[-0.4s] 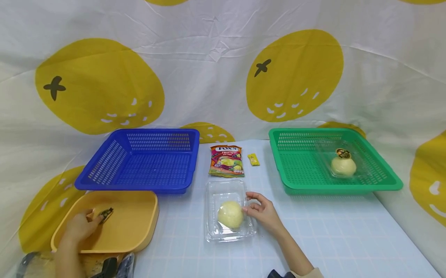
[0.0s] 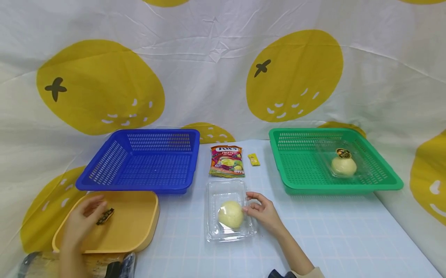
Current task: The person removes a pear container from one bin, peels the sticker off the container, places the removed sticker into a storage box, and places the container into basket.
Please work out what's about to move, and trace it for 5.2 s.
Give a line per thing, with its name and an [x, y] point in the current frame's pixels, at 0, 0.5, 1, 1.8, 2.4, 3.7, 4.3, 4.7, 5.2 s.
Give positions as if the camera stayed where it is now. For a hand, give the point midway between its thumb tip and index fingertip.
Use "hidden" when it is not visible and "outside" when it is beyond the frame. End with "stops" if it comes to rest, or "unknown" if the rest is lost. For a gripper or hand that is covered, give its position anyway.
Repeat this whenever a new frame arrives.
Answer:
clear plastic container with pear: [229, 211] [229, 211] [229, 211] [229, 210] [228, 205] [202, 161] [177, 150] [161, 150] [149, 153]
left hand: [103, 202] [133, 195] [191, 200] [208, 205] [207, 201] [175, 162] [152, 153] [137, 150] [123, 157]
right hand: [244, 204] [244, 204] [244, 204] [244, 204] [247, 202] [221, 160] [194, 148] [176, 147] [161, 151]

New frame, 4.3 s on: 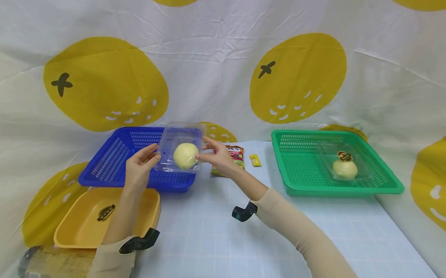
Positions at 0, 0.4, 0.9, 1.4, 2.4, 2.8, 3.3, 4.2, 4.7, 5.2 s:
clear plastic container with pear: [180, 148] [165, 148] [152, 150] [146, 154] [143, 158] [141, 160] stops
left hand: [155, 151] [140, 148] [126, 154] [121, 155] [119, 152] [122, 153] [121, 153] [114, 148] [128, 147] [159, 147]
right hand: [197, 147] [179, 146] [164, 149] [155, 154] [150, 163] [149, 165] [148, 165] [155, 156] [178, 156] [217, 160]

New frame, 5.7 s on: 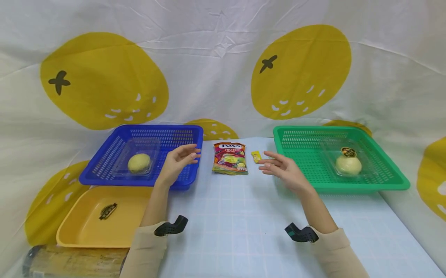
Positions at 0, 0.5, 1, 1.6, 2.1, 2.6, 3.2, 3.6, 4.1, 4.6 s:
clear plastic container with pear: [348, 158] [348, 158] [348, 158] [348, 158] [348, 158] [331, 159] [317, 158] [314, 159] [318, 154] [322, 151]
black and gold sticker: [348, 152] [348, 152] [348, 152] [348, 152] [348, 152] [332, 152] [319, 152] [316, 153] [321, 148] [326, 144]
left hand: [194, 151] [231, 156] [260, 161] [289, 163] [306, 162] [320, 163] [321, 160] [319, 158] [315, 156] [314, 155]
right hand: [265, 159] [315, 156] [354, 151] [366, 152] [372, 155] [358, 157] [339, 162] [335, 163] [340, 158] [347, 155]

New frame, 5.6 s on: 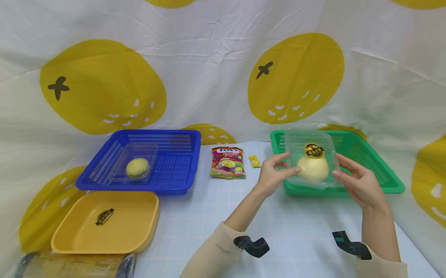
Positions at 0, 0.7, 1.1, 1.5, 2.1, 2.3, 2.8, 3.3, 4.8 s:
clear plastic container with pear: [311, 159] [295, 166] [280, 171] [266, 176] [249, 184] [243, 187] [231, 197] [229, 202] [230, 204]
black and gold sticker: [314, 151] [295, 158] [281, 162] [266, 167] [249, 177] [244, 181] [232, 190] stops
left hand: [297, 162] [274, 171] [260, 177] [246, 183] [228, 192] [223, 196] [212, 206] [211, 211] [231, 191]
right hand: [337, 163] [320, 172] [304, 176] [288, 181] [268, 190] [261, 193] [248, 202] stops

